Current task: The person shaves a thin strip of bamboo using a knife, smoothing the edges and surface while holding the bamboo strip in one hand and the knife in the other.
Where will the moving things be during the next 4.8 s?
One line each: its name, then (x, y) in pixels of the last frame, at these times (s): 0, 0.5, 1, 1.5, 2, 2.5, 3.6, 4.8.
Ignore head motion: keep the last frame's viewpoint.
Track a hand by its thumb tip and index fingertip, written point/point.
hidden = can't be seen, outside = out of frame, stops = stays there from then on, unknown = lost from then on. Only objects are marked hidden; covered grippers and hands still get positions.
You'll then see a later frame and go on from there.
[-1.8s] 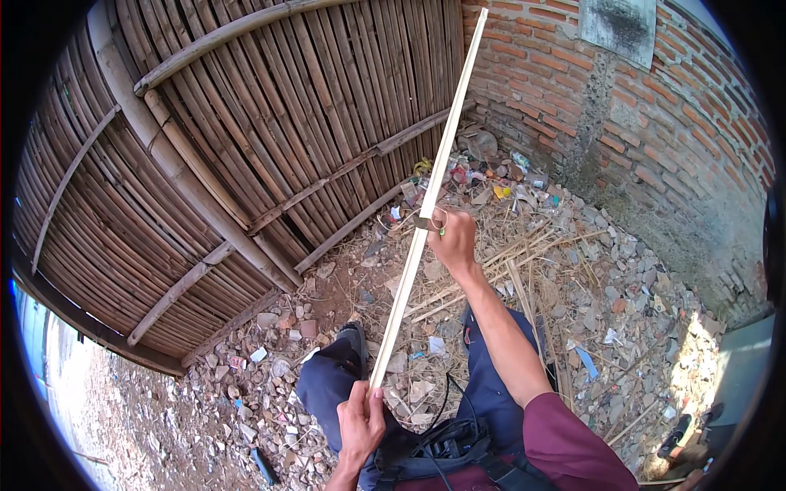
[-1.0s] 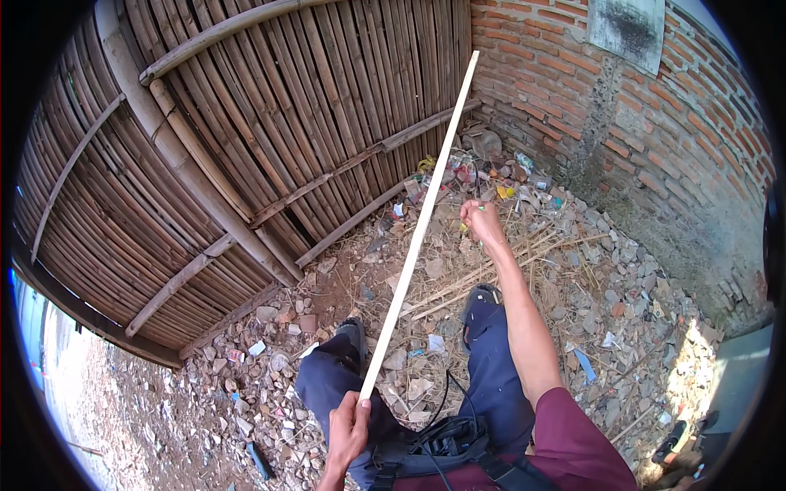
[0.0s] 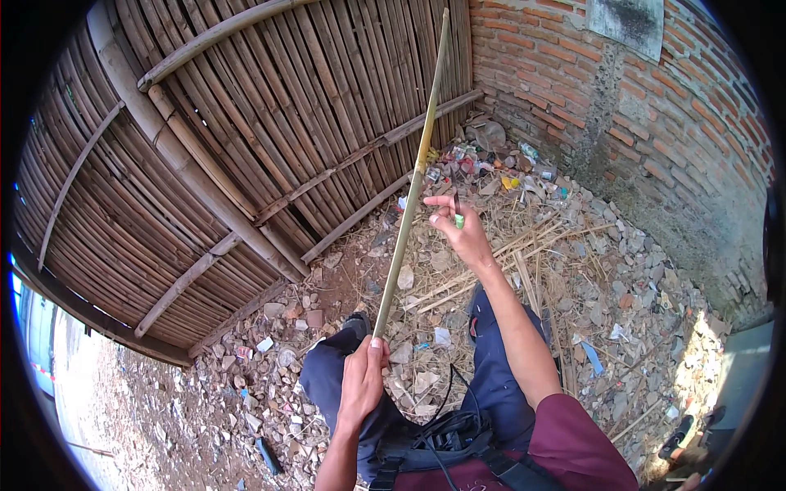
long thin bamboo strip: (418, 178) (412, 161) (424, 157) (429, 162) (438, 169) (438, 180) (428, 197) (447, 208)
knife with green handle: (458, 215) (415, 252) (413, 266) (418, 264) (435, 235) (443, 218) (437, 211) (479, 205)
left hand: (375, 339)/(385, 356) (379, 312)/(387, 328) (388, 311)/(396, 324) (394, 316)/(399, 330) (397, 336)/(399, 348) (388, 360)/(390, 374) (376, 377)/(377, 385) (350, 372)/(366, 382)
right hand: (436, 214)/(428, 206) (413, 244)/(412, 243) (408, 256)/(408, 251) (413, 255)/(409, 251) (432, 222)/(430, 233) (445, 206)/(439, 213) (439, 197)/(437, 202) (458, 200)/(450, 197)

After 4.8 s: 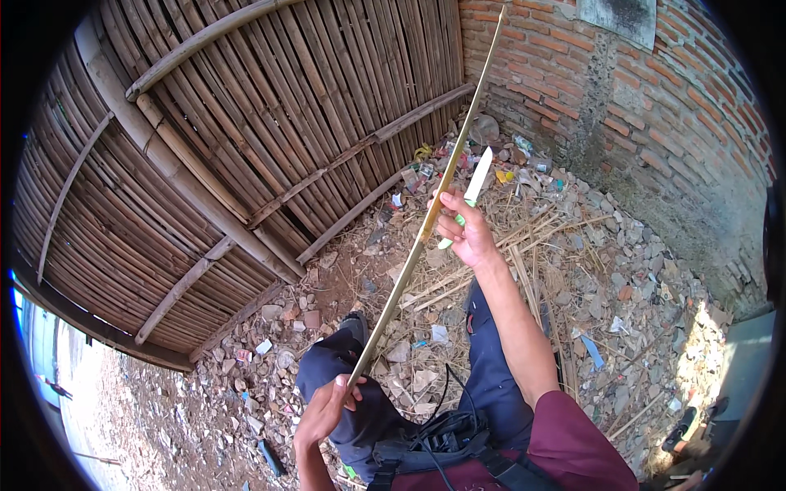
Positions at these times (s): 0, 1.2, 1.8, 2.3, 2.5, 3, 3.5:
long thin bamboo strip: (436, 206) (403, 171) (399, 176) (395, 180) (415, 192) (395, 191) (398, 192)
knife with green handle: (469, 201) (403, 250) (396, 268) (395, 262) (438, 199) (406, 248) (398, 263)
left hand: (343, 375)/(360, 383) (362, 320)/(372, 318) (375, 325)/(370, 326) (376, 326)/(369, 328) (381, 346)/(376, 348) (370, 348)/(372, 354) (370, 346)/(368, 351)
right hand: (447, 197)/(439, 194) (399, 250)/(387, 249) (391, 261)/(392, 261) (394, 247)/(400, 249) (429, 210)/(426, 215) (403, 236)/(406, 244) (395, 248)/(397, 254)

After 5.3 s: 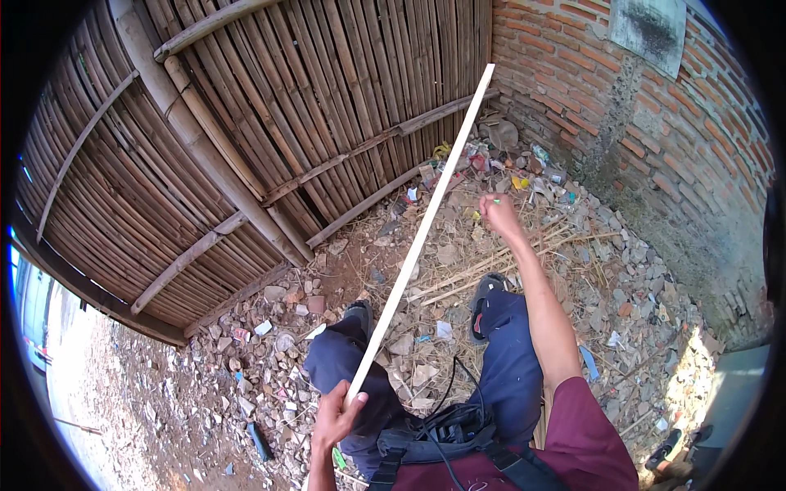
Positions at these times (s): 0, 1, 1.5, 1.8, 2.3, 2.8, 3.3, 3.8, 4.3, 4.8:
long thin bamboo strip: (424, 230) (433, 209) (434, 182) (432, 185) (443, 219) (434, 209) (429, 203) (433, 258) (427, 289) (418, 288)
knife with green handle: (495, 198) (461, 222) (425, 253) (430, 246) (462, 199) (431, 245) (435, 228) (479, 192) (504, 200) (519, 187)
left hand: (361, 394)/(350, 404) (395, 326)/(396, 353) (400, 311)/(397, 328) (401, 321)/(394, 333) (397, 357)/(388, 365) (387, 348)/(380, 357) (388, 349)/(380, 358) (377, 392)/(368, 401) (367, 409)/(357, 418) (331, 395)/(325, 398)
right hand: (487, 207)/(481, 212) (451, 222)/(436, 220) (429, 249)/(429, 247) (429, 239)/(430, 240) (464, 200)/(457, 194) (434, 244)/(431, 243) (439, 221)/(435, 221) (479, 190)/(478, 195) (495, 183)/(480, 184) (500, 178)/(496, 175)

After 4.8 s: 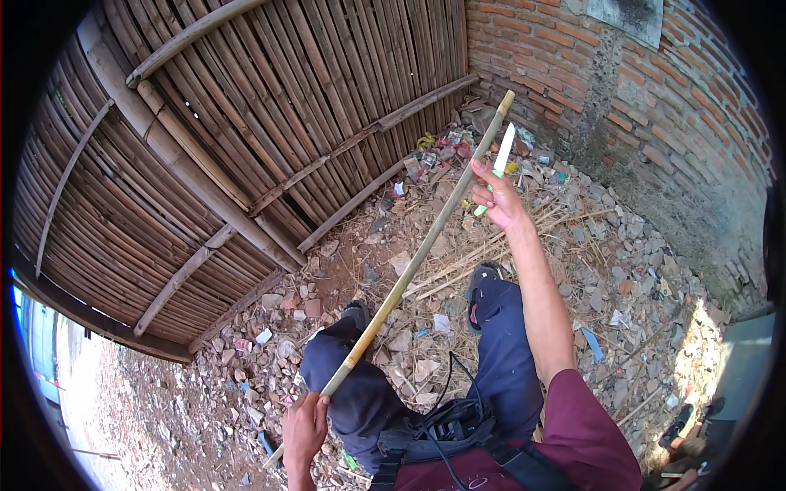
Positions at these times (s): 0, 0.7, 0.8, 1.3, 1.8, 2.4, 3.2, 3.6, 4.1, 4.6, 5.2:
long thin bamboo strip: (400, 286) (403, 257) (400, 260) (399, 242) (397, 246) (404, 247) (416, 288) (370, 285) (381, 270) (407, 259) (403, 284)
knife with green handle: (497, 172) (470, 185) (472, 186) (412, 253) (413, 245) (425, 236) (479, 169) (466, 187) (411, 233) (426, 234) (436, 209)
left hand: (326, 400)/(322, 402) (388, 320)/(381, 308) (391, 320)/(385, 310) (390, 308)/(393, 307) (384, 309)/(381, 327) (383, 341)/(377, 354) (376, 390)/(367, 401) (350, 368)/(375, 389) (363, 343)/(376, 363) (377, 344)/(385, 366) (367, 380)/(370, 399)
right hand: (477, 165)/(472, 162) (435, 192)/(435, 193) (441, 191)/(435, 196) (411, 246)/(410, 241) (412, 234)/(413, 233) (421, 223)/(423, 223) (475, 166)/(474, 173) (458, 192)/(449, 200) (407, 228)/(405, 231) (419, 224)/(421, 227) (435, 204)/(436, 206)

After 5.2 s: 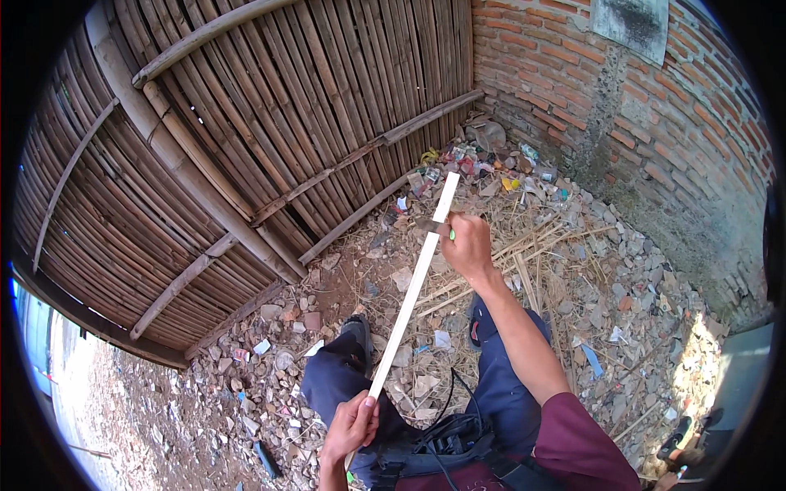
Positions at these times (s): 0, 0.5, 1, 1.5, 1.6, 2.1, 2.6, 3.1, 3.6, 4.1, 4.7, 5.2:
long thin bamboo strip: (409, 303) (386, 311) (366, 319) (388, 328) (399, 320) (400, 315) (395, 301) (408, 290) (394, 300) (374, 297) (369, 307) (378, 307)
knife with green handle: (445, 230) (426, 211) (434, 224) (453, 219) (459, 220) (467, 217) (463, 221) (434, 249) (416, 253) (403, 245) (399, 255) (409, 251)
left hand: (371, 398)/(374, 417) (363, 405)/(367, 420) (343, 411)/(349, 429) (361, 404)/(367, 424) (365, 402)/(371, 421) (367, 371)/(372, 364) (387, 314)/(396, 345) (404, 317)/(405, 337) (394, 326)/(384, 334) (375, 321)/(365, 328) (369, 329)/(360, 337) (378, 329)/(368, 337)
right hand: (444, 225)/(444, 226) (447, 204)/(447, 214) (420, 224)/(404, 224) (429, 233)/(407, 222) (437, 233)/(411, 223) (440, 230)/(429, 224) (436, 232)/(426, 225) (433, 242)/(435, 239) (426, 242)/(428, 248) (416, 230)/(417, 246) (412, 241)/(412, 254) (411, 245)/(409, 246)

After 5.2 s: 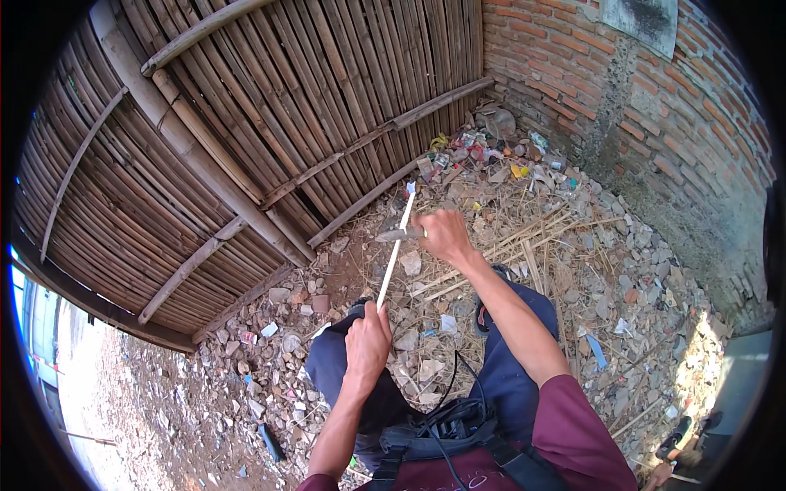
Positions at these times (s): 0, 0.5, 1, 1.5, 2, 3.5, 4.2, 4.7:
long thin bamboo strip: (384, 286) (386, 273) (386, 276) (394, 273) (376, 296) (414, 265) (404, 276) (391, 284)
knife with green handle: (416, 232) (420, 223) (418, 225) (421, 223) (500, 187) (446, 223) (438, 211) (458, 215)
left hand: (384, 308)/(374, 316) (386, 295)/(376, 303) (385, 296)/(375, 301) (392, 293)/(380, 301) (373, 319)/(367, 326) (408, 287)/(403, 306) (403, 294)/(400, 320) (380, 309)/(378, 335)
right hand: (419, 227)/(417, 227) (434, 208)/(434, 223) (428, 220)/(426, 227) (433, 207)/(435, 226) (497, 185)/(499, 195) (446, 216)/(447, 219) (454, 190)/(453, 197) (457, 208)/(454, 212)

